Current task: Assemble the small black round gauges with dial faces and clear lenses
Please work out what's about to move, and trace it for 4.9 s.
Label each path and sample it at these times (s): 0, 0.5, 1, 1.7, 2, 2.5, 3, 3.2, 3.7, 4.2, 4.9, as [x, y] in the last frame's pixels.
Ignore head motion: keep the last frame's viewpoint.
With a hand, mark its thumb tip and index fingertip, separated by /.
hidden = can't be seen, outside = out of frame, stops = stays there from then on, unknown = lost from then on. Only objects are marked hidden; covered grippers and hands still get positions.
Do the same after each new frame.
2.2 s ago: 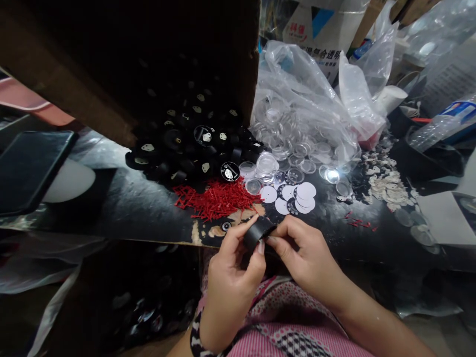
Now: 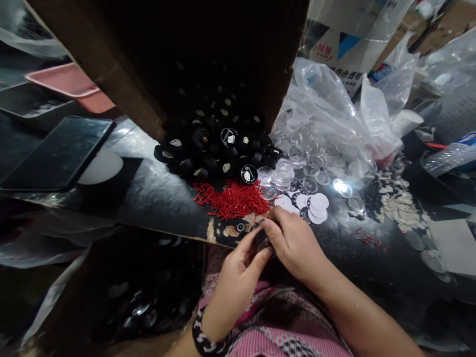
black round gauge casing: [262, 241] [218, 269] hidden hidden hidden hidden hidden hidden hidden hidden hidden
black round gauge casing: [248, 175] [248, 175] [234, 216] [263, 227] [258, 227] [269, 232] [263, 245] [247, 235] [250, 223] [260, 222] [264, 232]
printed round dial face: hidden hidden hidden [289, 222] [278, 232] [274, 234] [268, 244] [250, 235] [252, 222] [262, 219] [268, 230]
small red gauge needle: hidden hidden hidden hidden hidden hidden hidden [273, 217] [265, 216] [266, 226] hidden
left hand: [269, 243]/[267, 224] [215, 266]/[217, 252] [230, 232]/[228, 211] [254, 221]/[262, 210] [251, 219]/[260, 208] [267, 231]/[268, 217] [267, 246]/[264, 231] [250, 236]/[249, 225] [249, 224]/[249, 213] [259, 225]/[256, 210] [265, 237]/[264, 225]
right hand: [263, 219]/[264, 226] [247, 202]/[248, 199] [237, 223]/[240, 194] [297, 219]/[289, 208] [283, 228]/[279, 220] [278, 223]/[282, 224] [284, 237]/[279, 232] [280, 217]/[278, 217] [269, 220]/[269, 218] [271, 228]/[270, 231] [274, 239]/[281, 249]

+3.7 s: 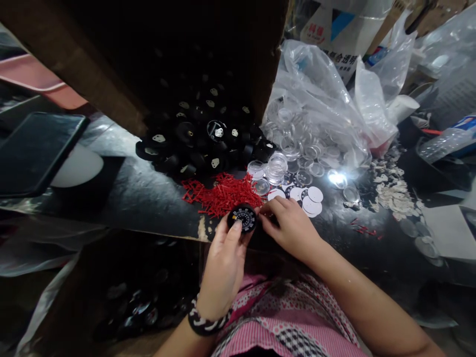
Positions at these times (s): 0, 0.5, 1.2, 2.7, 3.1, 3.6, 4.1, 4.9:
black round gauge casing: [242, 219] [252, 218] [257, 228] [250, 219] [246, 226] [248, 236] hidden hidden
printed round dial face: [243, 218] [253, 215] [260, 226] [250, 219] [246, 227] hidden hidden hidden
clear round lens: hidden hidden [263, 186] [262, 182] [245, 222] [247, 235] hidden hidden
small red gauge needle: [257, 211] [257, 222] hidden [250, 219] hidden hidden hidden hidden
left hand: [239, 220]/[240, 210] [250, 221]/[247, 205] [256, 234]/[256, 221] [240, 220]/[243, 209] [239, 220]/[247, 210] [253, 239]/[253, 222] [165, 205]/[164, 191] [229, 232]/[232, 215]
right hand: [261, 215]/[262, 213] [263, 224]/[261, 227] [265, 235]/[273, 246] [264, 185]/[259, 173] [257, 219]/[242, 204] [245, 210]/[250, 227] [234, 237]/[236, 247] [304, 208]/[300, 194]

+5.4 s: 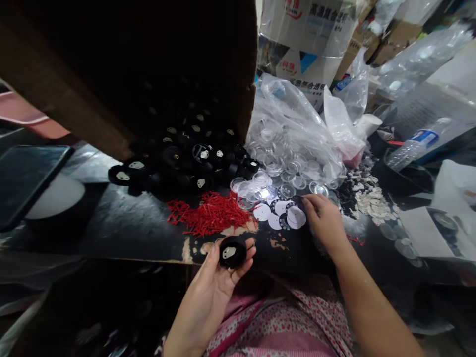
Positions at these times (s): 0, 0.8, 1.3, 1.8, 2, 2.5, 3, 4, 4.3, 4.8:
black round gauge casing: [232, 252] [241, 244] [247, 244] [242, 267] [222, 257] [223, 241] [221, 245] [237, 246] [235, 252] [238, 245]
printed round dial face: [297, 216] [244, 247] [250, 246] [231, 254] [224, 256] [224, 241] [222, 245] [239, 246] [237, 244] [234, 243]
small red gauge needle: hidden hidden hidden hidden hidden [248, 225] [244, 242] [242, 251] [239, 249] [234, 245]
left hand: [218, 241]/[236, 236] [235, 247]/[239, 231] [239, 248]/[243, 231] [244, 270]/[240, 249] [224, 260]/[222, 245] [226, 242]/[229, 233] [223, 246]/[226, 234] [241, 253]/[239, 236] [237, 262]/[236, 244] [234, 255]/[234, 236]
right hand: [298, 204]/[294, 204] [249, 239]/[250, 235] [251, 238]/[256, 233] [260, 252]/[251, 245] [266, 231]/[260, 231] [251, 227]/[251, 229] [247, 243]/[251, 246] [250, 251]/[251, 260] [247, 257]/[251, 270] [244, 249]/[241, 250]

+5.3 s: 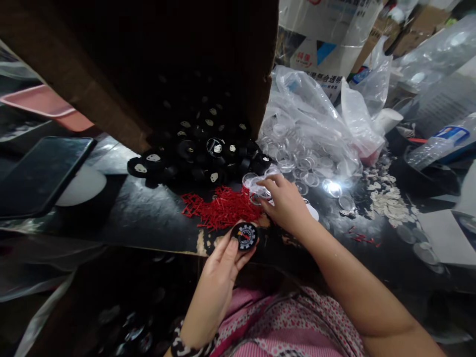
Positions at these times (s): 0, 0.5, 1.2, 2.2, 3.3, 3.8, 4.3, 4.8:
black round gauge casing: [245, 236] [243, 236] [243, 235] [247, 251] hidden hidden hidden hidden
black round gauge casing: hidden hidden hidden hidden [165, 158] [167, 163] [254, 250] [253, 239]
clear round lens: hidden hidden [265, 197] [247, 249] hidden hidden hidden hidden
left hand: [234, 238]/[241, 227] [232, 234]/[242, 228] [233, 235]/[241, 227] [254, 256]/[255, 238] [171, 169]/[156, 149] [181, 168]/[162, 149] [253, 249]/[251, 234] [239, 233]/[255, 224]
right hand: [261, 201]/[256, 191] [276, 185]/[269, 178] [267, 195]/[266, 186] [247, 227]/[251, 245] [239, 262]/[240, 272] [246, 254]/[246, 263] [273, 239]/[273, 238] [297, 222]/[293, 220]

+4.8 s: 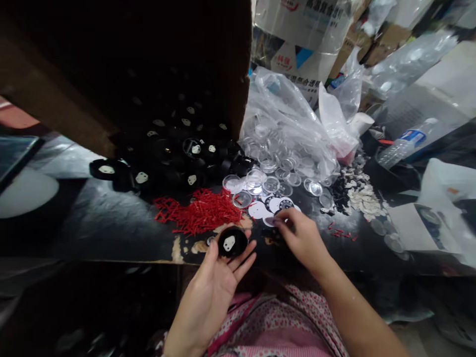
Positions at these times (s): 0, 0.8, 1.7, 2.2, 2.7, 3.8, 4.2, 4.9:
black round gauge casing: [232, 242] [242, 242] [231, 251] [217, 239] [226, 237] [231, 246] [234, 244] [238, 240]
printed round dial face: [271, 219] [245, 244] [232, 251] [218, 239] [227, 237] [235, 243] [235, 243] [239, 240]
small red gauge needle: hidden hidden hidden [239, 233] [229, 246] hidden hidden [239, 241]
left hand: [216, 236]/[234, 226] [237, 245]/[238, 228] [232, 253]/[230, 239] [219, 241]/[226, 232] [225, 242]/[220, 225] [232, 252]/[232, 235] [228, 247]/[234, 232] [229, 243]/[232, 229]
right hand: [277, 222]/[274, 220] [251, 235]/[251, 233] [257, 225]/[255, 225] [245, 239]/[245, 239] [243, 245]/[241, 249] [241, 254]/[245, 261] [243, 242]/[240, 245] [278, 189]/[273, 182]

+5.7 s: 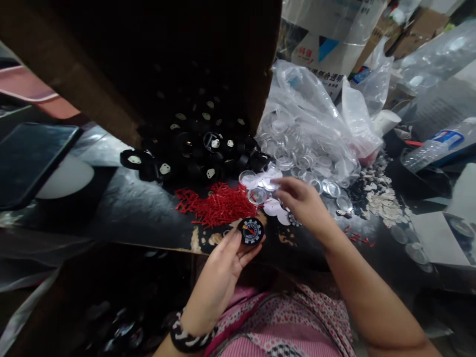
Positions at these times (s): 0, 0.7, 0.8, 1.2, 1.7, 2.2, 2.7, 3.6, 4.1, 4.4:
black round gauge casing: [251, 231] [251, 252] [246, 263] hidden hidden hidden hidden hidden hidden hidden
black round gauge casing: [164, 170] [164, 170] [164, 170] [164, 170] [174, 202] [247, 241] [255, 237] [234, 244] [238, 231] [242, 237]
printed round dial face: hidden hidden hidden hidden [301, 206] [274, 227] [259, 239] [235, 246] [238, 232] [243, 237]
clear round lens: [271, 184] [252, 250] [246, 261] hidden hidden hidden hidden hidden hidden hidden
small red gauge needle: hidden hidden hidden hidden hidden hidden hidden [257, 214] [253, 223] hidden
left hand: [240, 231]/[250, 224] [261, 254]/[262, 235] [249, 265]/[252, 247] [133, 228]/[131, 211] [186, 207]/[179, 182] [235, 231]/[249, 222] [253, 240]/[253, 223] [237, 249]/[234, 233] [232, 234]/[235, 223] [236, 238]/[237, 223]
right hand: [272, 194]/[265, 185] [254, 225]/[255, 242] [246, 235]/[252, 251] [235, 252]/[237, 264] [302, 211]/[304, 198] [280, 227]/[272, 209] [264, 230]/[268, 228] [261, 222]/[260, 225] [257, 228]/[257, 230] [259, 234]/[261, 235]

